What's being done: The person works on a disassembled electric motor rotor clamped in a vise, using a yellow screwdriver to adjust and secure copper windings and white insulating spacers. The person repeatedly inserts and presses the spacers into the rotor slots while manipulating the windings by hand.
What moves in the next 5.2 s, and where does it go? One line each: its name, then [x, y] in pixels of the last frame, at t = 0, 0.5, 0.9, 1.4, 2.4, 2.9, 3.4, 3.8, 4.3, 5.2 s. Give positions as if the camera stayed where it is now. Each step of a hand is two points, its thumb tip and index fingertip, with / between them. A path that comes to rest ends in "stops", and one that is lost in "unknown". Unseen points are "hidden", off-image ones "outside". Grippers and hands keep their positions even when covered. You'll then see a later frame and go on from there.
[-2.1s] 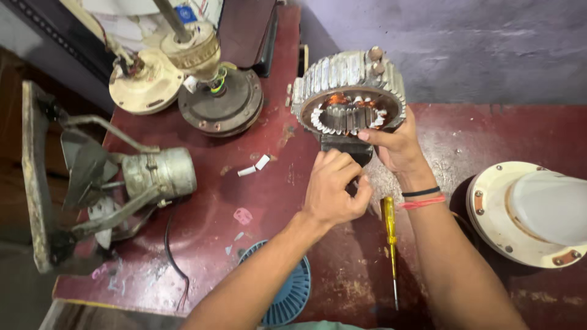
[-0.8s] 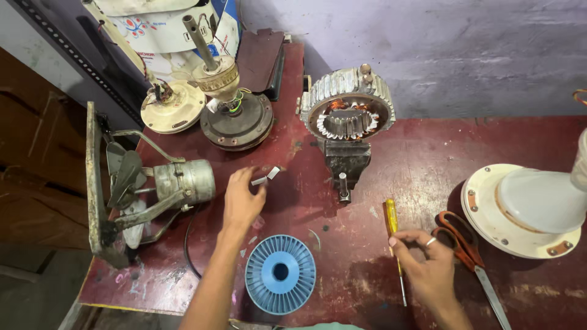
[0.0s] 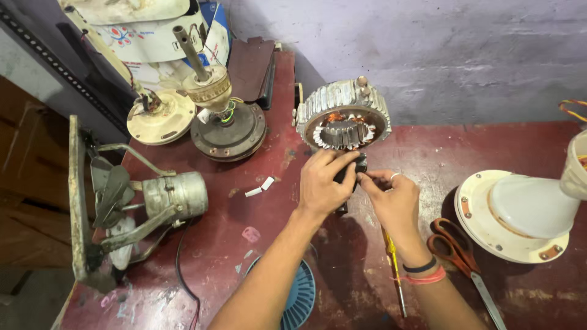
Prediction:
left hand: [352, 166]/[355, 153] [351, 167]/[360, 153] [355, 167]/[361, 156] [356, 169]/[363, 158] [358, 166]/[360, 156] [350, 160]/[348, 154] [341, 156]/[328, 160] [346, 154]/[328, 168] [343, 151]/[326, 166] [344, 149]/[324, 165]
right hand: [363, 176]/[367, 174] [358, 182]/[361, 178] [359, 186]/[362, 186] [359, 187]/[361, 187] [359, 193]/[366, 191] [365, 163]/[367, 156] [349, 140]/[353, 132] [349, 144]/[354, 140] [350, 144]/[354, 140] [364, 176]/[369, 169]

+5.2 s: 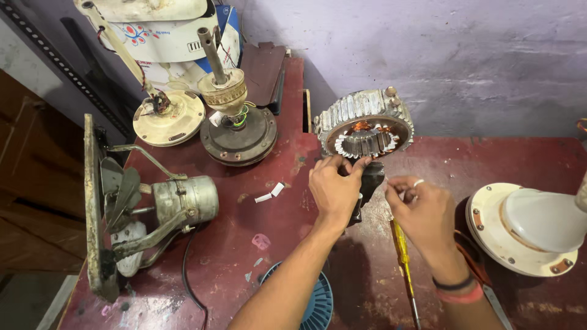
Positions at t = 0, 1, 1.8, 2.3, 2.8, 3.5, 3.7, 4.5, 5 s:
left hand: [370, 160]/[347, 175] [309, 97]/[339, 113] [340, 100]/[352, 114] [336, 102]/[350, 114] [331, 108]/[343, 118] [329, 110]/[341, 117] [329, 101]/[344, 113] [342, 93]/[358, 108] [336, 102]/[354, 107]
right hand: [389, 187]/[393, 180] [377, 145]/[380, 152] [367, 163]/[372, 159] [364, 165]/[367, 161] [364, 165]/[369, 161] [370, 161]/[374, 159] [373, 158]/[372, 167] [371, 154]/[374, 157] [369, 148]/[377, 145]

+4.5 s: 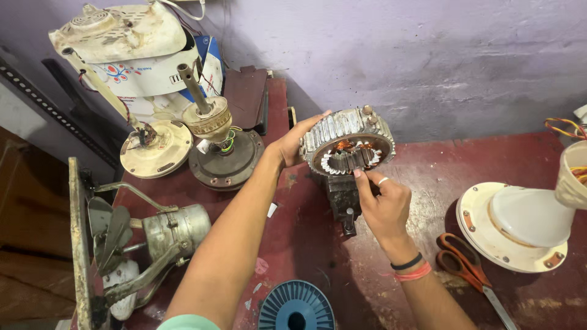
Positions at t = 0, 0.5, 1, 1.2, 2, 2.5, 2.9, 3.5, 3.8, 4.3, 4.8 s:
left hand: [325, 113]/[342, 125] [321, 121]/[338, 123] [321, 121]/[338, 126] [321, 122]/[337, 125] [323, 127]/[337, 131] [318, 121]/[341, 127] [282, 128]/[300, 128] [326, 180]/[311, 170] [360, 185]/[348, 182] [358, 178]/[348, 190] [357, 179]/[348, 194]
right hand: [358, 171]/[362, 173] [356, 166]/[364, 161] [366, 175]/[371, 179] [368, 175]/[371, 179] [371, 187]/[373, 193] [362, 167]/[396, 127] [360, 177]/[362, 146] [367, 179]/[367, 140] [368, 175]/[366, 141] [366, 180]/[362, 147] [363, 178]/[361, 149]

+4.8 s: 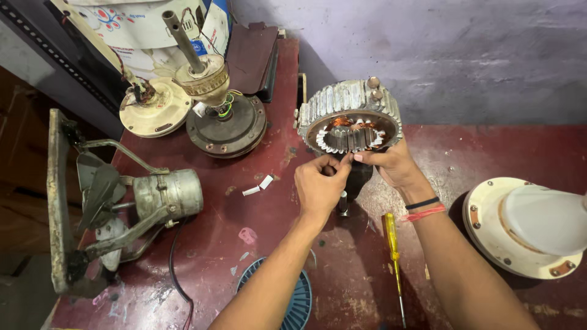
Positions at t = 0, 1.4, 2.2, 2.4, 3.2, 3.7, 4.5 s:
right hand: [357, 158]/[360, 126] [367, 161]/[375, 163] [374, 161]/[412, 123] [371, 155]/[387, 96] [361, 155]/[366, 126] [361, 158]/[363, 126] [365, 156]/[367, 120]

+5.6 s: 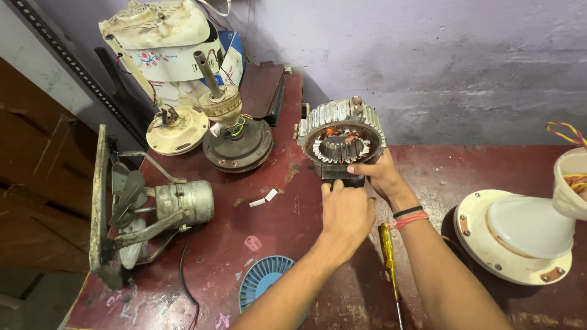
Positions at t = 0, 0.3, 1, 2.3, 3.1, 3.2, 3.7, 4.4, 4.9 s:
yellow screwdriver: [392, 273] [392, 273] [423, 211] [361, 154] [385, 198] [388, 204] [397, 206] [396, 192] [388, 191]
left hand: [373, 200]/[361, 204] [366, 195]/[355, 191] [343, 183]/[344, 164] [340, 188]/[348, 164] [341, 189]/[347, 164] [340, 189]/[348, 163] [343, 191]/[348, 169] [338, 170]/[333, 173] [338, 168]/[334, 171]
right hand: [350, 168]/[351, 137] [381, 161]/[383, 144] [425, 217]/[430, 212] [358, 154]/[370, 141] [383, 198]/[403, 195] [384, 207]/[404, 206] [403, 210]/[427, 211] [402, 190]/[424, 191] [391, 187]/[411, 194]

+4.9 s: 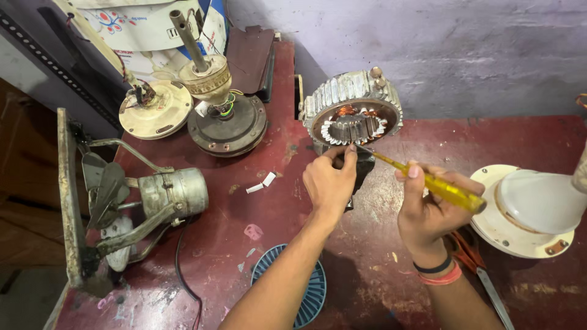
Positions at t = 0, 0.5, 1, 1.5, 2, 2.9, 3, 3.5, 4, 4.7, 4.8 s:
yellow screwdriver: [415, 173] [406, 193] [407, 202] [396, 196] [390, 198] [396, 201] [396, 201] [399, 200] [397, 201] [390, 191] [387, 188]
right hand: [418, 169]/[441, 176] [406, 190]/[432, 190] [391, 182]/[399, 180] [383, 178]/[386, 175] [379, 185]/[383, 181] [385, 184]/[389, 183] [386, 185]/[389, 182] [390, 187]/[394, 186] [387, 183]/[389, 181] [382, 173]/[386, 174] [380, 170]/[383, 172]

